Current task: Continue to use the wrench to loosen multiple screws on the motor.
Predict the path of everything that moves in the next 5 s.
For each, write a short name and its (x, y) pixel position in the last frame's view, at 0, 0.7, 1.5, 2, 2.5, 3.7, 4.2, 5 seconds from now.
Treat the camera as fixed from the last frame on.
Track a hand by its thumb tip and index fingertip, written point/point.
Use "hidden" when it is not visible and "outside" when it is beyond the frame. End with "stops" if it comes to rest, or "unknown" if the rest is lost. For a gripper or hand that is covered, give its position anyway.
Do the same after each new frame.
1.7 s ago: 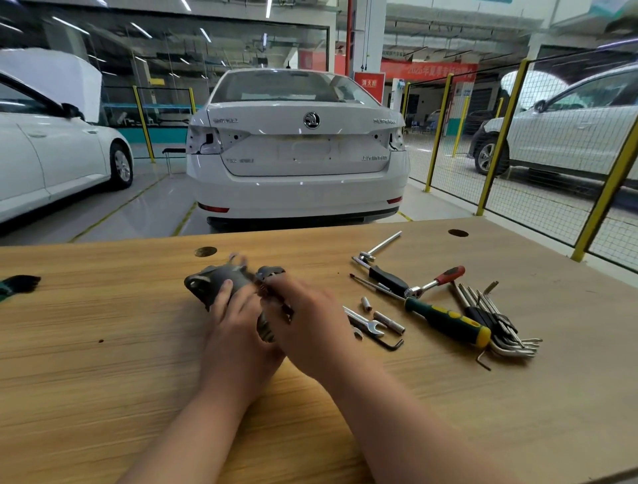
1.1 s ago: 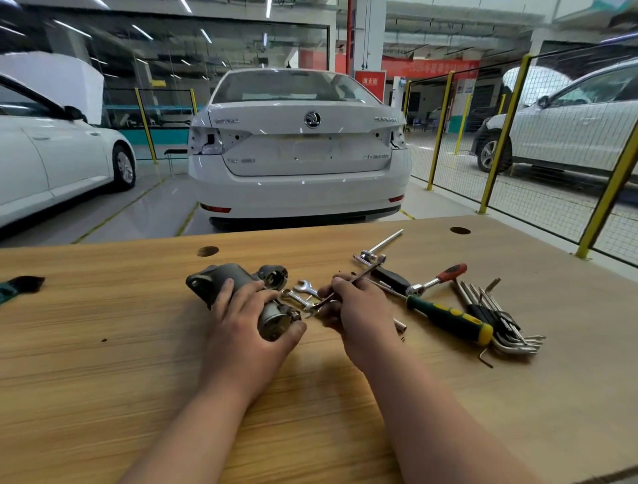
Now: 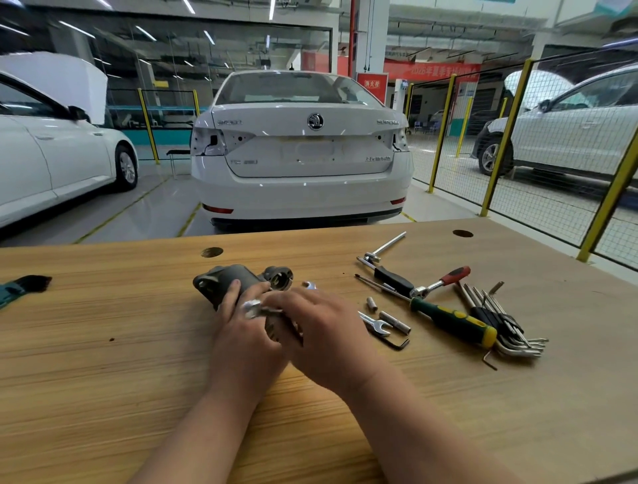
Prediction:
silver combination wrench: (273, 310) (341, 295) (337, 274) (341, 296) (340, 297) (347, 275) (338, 299) (321, 277)
left hand: (296, 320)/(288, 299) (306, 323)/(283, 286) (311, 323)/(282, 286) (307, 325)/(283, 288) (303, 321)/(281, 289) (312, 318)/(283, 287) (306, 322)/(282, 288) (309, 323)/(281, 289)
right hand: (277, 308)/(267, 297) (330, 287)/(326, 284) (314, 277)/(308, 273) (331, 285)/(324, 285) (326, 288)/(320, 289) (330, 271)/(321, 272) (326, 291)/(319, 293) (304, 279)/(298, 274)

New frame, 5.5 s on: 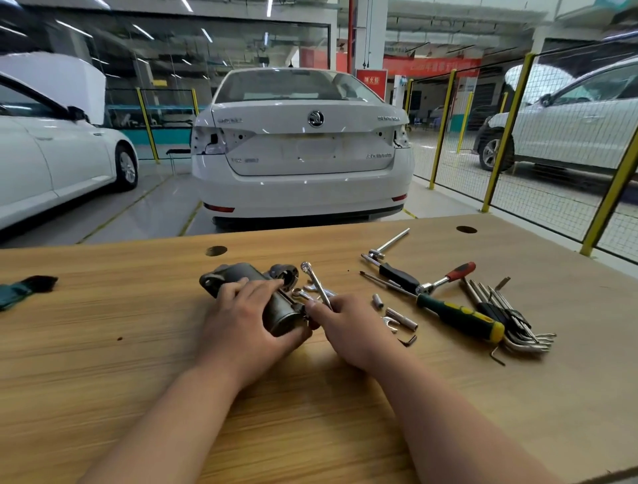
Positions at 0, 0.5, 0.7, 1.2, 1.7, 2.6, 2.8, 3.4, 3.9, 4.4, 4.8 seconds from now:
silver combination wrench: (323, 295) (365, 277) (354, 282) (348, 297) (345, 295) (345, 296) (342, 302) (340, 303) (341, 278) (339, 266) (347, 293)
right hand: (306, 298)/(310, 327) (349, 268)/(339, 277) (349, 275)/(334, 276) (339, 290)/(330, 295) (331, 291)/(322, 295) (336, 294)/(330, 288) (335, 298)/(325, 300) (330, 300)/(321, 300) (330, 274)/(325, 276) (318, 272)/(313, 273) (339, 287)/(332, 287)

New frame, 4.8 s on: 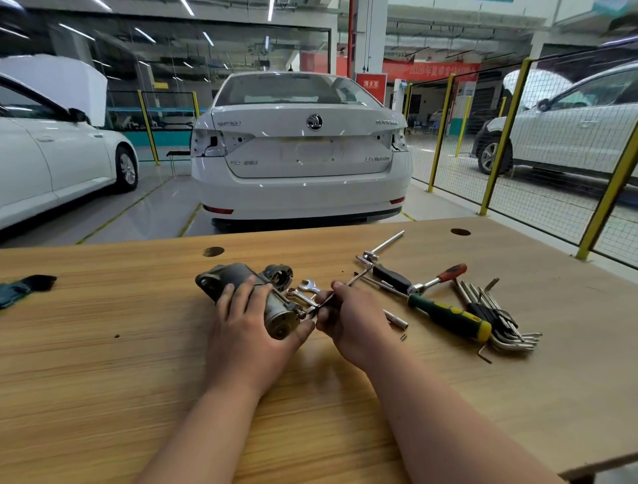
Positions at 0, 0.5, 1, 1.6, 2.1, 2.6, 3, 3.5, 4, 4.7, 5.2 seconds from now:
silver combination wrench: (339, 292) (338, 287) (320, 270) (351, 282) (339, 293) (336, 298) (245, 343) (339, 297) (337, 302) (255, 317) (337, 295)
left hand: (309, 322)/(268, 281) (307, 321)/(267, 282) (305, 316)/(265, 282) (306, 321)/(268, 279) (306, 322)/(267, 280) (305, 323)/(266, 280) (279, 309)/(271, 288) (310, 326)/(269, 281) (307, 319)/(268, 282) (289, 320)/(274, 290) (307, 323)/(267, 281)
right hand: (332, 286)/(325, 286) (328, 281)/(321, 283) (305, 277)/(299, 280) (344, 276)/(333, 275) (334, 285)/(324, 286) (330, 287)/(322, 289) (259, 334)/(250, 324) (334, 290)/(327, 287) (329, 294)/(321, 295) (258, 317)/(250, 305) (334, 285)/(327, 284)

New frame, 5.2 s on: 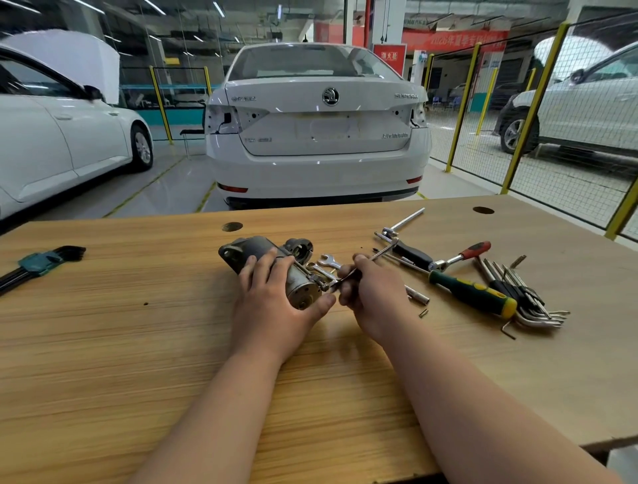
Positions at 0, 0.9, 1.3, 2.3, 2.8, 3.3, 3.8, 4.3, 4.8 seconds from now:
silver combination wrench: (359, 268) (353, 281) (355, 266) (363, 266) (354, 278) (270, 285) (365, 269) (359, 277) (356, 245)
left hand: (329, 295)/(289, 254) (328, 287)/(288, 254) (328, 289)/(287, 254) (329, 299)/(290, 254) (328, 289)/(288, 253) (309, 293)/(297, 267) (331, 296)/(290, 253) stops
right hand: (355, 258)/(348, 257) (342, 275)/(334, 276) (347, 257)/(339, 258) (357, 258)/(346, 255) (344, 267)/(339, 267) (280, 285)/(272, 272) (360, 256)/(351, 256) (348, 266)/(342, 267) (341, 240)/(333, 244)

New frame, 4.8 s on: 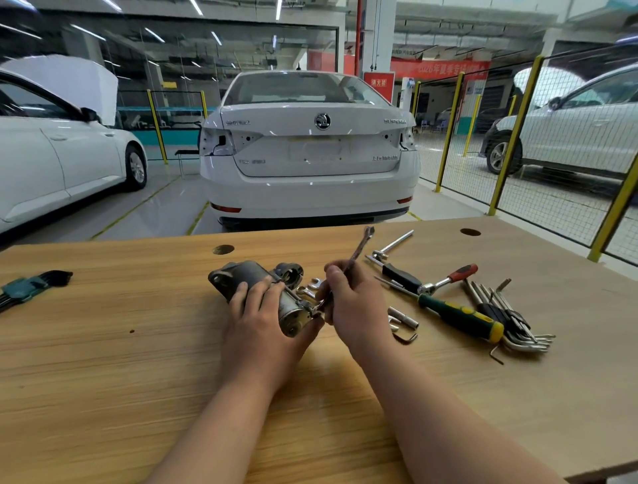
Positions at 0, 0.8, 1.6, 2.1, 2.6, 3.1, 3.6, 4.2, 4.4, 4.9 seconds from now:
silver combination wrench: (345, 271) (363, 298) (350, 280) (320, 283) (348, 298) (348, 279) (346, 273) (365, 271) (352, 288) (346, 304)
left hand: (321, 318)/(280, 280) (310, 321)/(280, 280) (324, 319)/(281, 279) (304, 317)/(281, 283) (310, 321)/(280, 279) (310, 319)/(279, 277) (321, 320)/(280, 279) stops
right hand: (330, 266)/(322, 271) (360, 285)/(347, 287) (344, 269)/(329, 275) (305, 279)/(298, 283) (343, 290)/(337, 291) (344, 267)/(334, 279) (338, 264)/(328, 272) (359, 261)/(351, 264) (352, 276)/(344, 279) (343, 297)/(338, 297)

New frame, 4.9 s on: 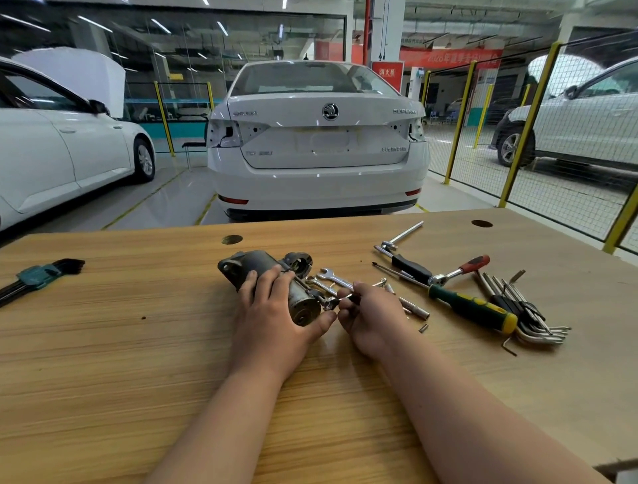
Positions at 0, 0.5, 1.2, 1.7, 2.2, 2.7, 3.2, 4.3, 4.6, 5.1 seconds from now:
silver combination wrench: (356, 294) (360, 277) (349, 259) (372, 279) (361, 286) (360, 289) (270, 304) (357, 299) (357, 298) (304, 284)
left hand: (331, 312)/(289, 269) (329, 312)/(289, 266) (325, 308)/(287, 268) (330, 312)/(289, 266) (328, 311)/(288, 269) (327, 310)/(289, 268) (305, 308)/(295, 284) (334, 307)/(316, 284) (331, 309)/(314, 286) (315, 308)/(304, 285)
right hand: (352, 287)/(347, 287) (359, 262)/(352, 267) (329, 257)/(321, 256) (370, 266)/(361, 264) (357, 276)/(349, 277) (356, 278)/(352, 279) (280, 307)/(273, 292) (346, 295)/(341, 293) (348, 295)/(340, 292) (296, 284)/(288, 274)

